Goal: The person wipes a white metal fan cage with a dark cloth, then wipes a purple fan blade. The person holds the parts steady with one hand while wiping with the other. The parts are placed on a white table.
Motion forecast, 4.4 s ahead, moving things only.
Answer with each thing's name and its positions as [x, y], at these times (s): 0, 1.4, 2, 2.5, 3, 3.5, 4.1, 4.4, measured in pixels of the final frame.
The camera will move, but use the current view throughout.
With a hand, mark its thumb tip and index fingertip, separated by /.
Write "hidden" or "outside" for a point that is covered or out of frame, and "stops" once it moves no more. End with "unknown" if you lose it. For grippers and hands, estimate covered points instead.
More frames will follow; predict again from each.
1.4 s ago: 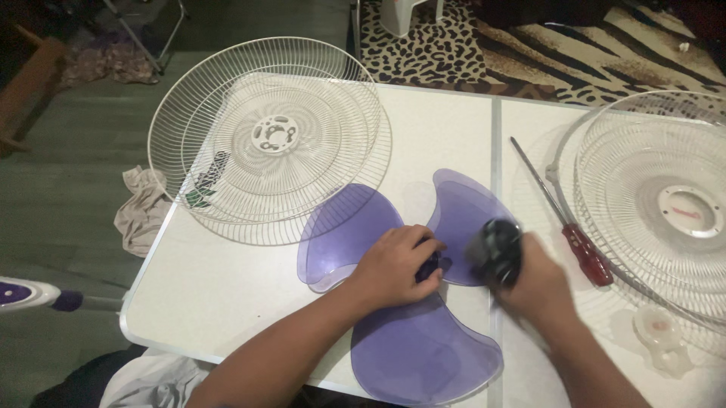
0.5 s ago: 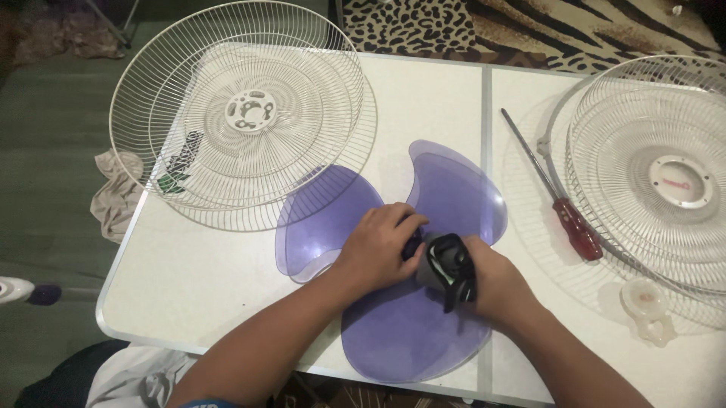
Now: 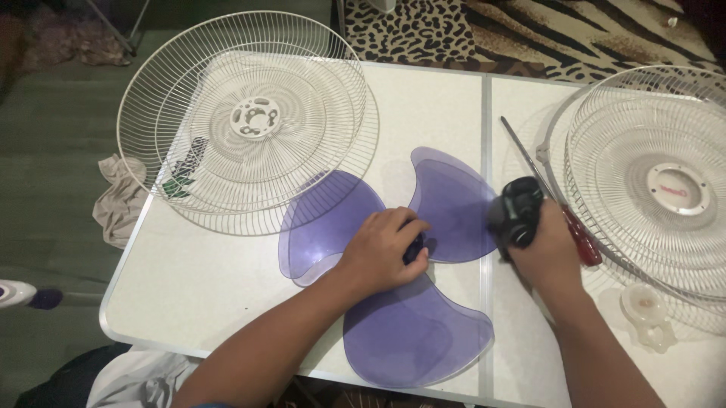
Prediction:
dark cloth with green stripe: [516, 213] [524, 206] [526, 208] [460, 268] [486, 232] [512, 207] [454, 254] [503, 206]
left hand: [423, 252]/[424, 226] [429, 255]/[421, 221] [427, 256]/[416, 217] [428, 266]/[425, 225] [430, 275]/[429, 228] stops
right hand: [503, 232]/[529, 206] [516, 227]/[544, 191] [512, 226]/[544, 191] [450, 286]/[461, 244] [483, 246]/[499, 217] [499, 221]/[525, 196] [455, 260]/[468, 223] [502, 220]/[521, 188]

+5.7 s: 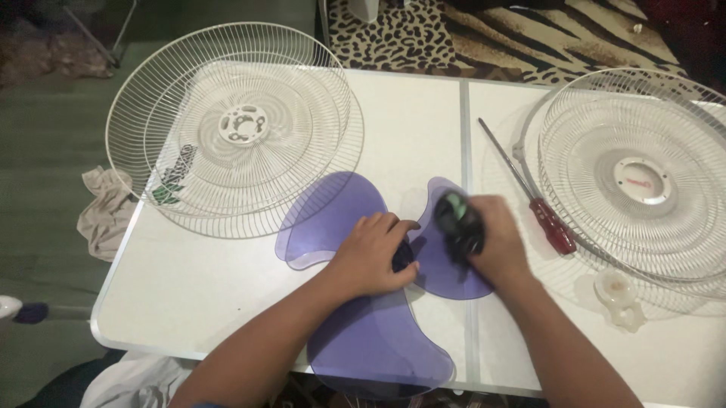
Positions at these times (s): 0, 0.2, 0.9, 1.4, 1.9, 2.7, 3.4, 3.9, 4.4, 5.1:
dark cloth with green stripe: [459, 228] [476, 219] [448, 248] [495, 199] [436, 268] [437, 243] [422, 273] [470, 213] [418, 277] [461, 225]
left hand: [414, 267]/[414, 227] [414, 254]/[412, 227] [407, 243]/[407, 227] [399, 243]/[411, 226] [406, 256]/[418, 229] [397, 254]/[414, 217] [408, 262]/[417, 217] [402, 256]/[420, 216] [408, 267]/[417, 213] [398, 252]/[418, 212]
right hand: [455, 235]/[468, 203] [474, 232]/[488, 201] [442, 255]/[454, 221] [493, 216]/[507, 181] [438, 268]/[438, 234] [443, 247]/[443, 215] [429, 280]/[427, 241] [469, 223]/[483, 191] [428, 289]/[428, 250] [465, 234]/[473, 203]

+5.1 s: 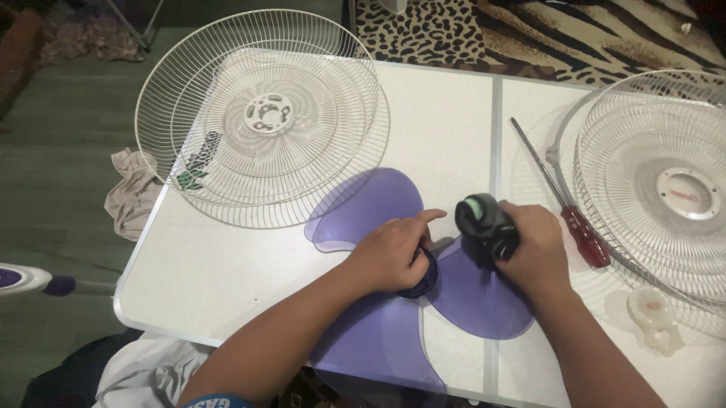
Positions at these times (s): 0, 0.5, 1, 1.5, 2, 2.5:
dark cloth with green stripe: [487, 229] [447, 278] [470, 238] [504, 216] [516, 216] [502, 246]
left hand: [420, 254]/[443, 213] [434, 267]/[443, 214] [422, 255]/[442, 214] [441, 301]/[426, 240] [434, 301]/[414, 251] [431, 295]/[424, 240]
right hand: [490, 238]/[501, 206] [453, 288]/[455, 248] [471, 245]/[482, 213] [499, 230]/[518, 194] [504, 227]/[531, 193] [488, 256]/[513, 221]

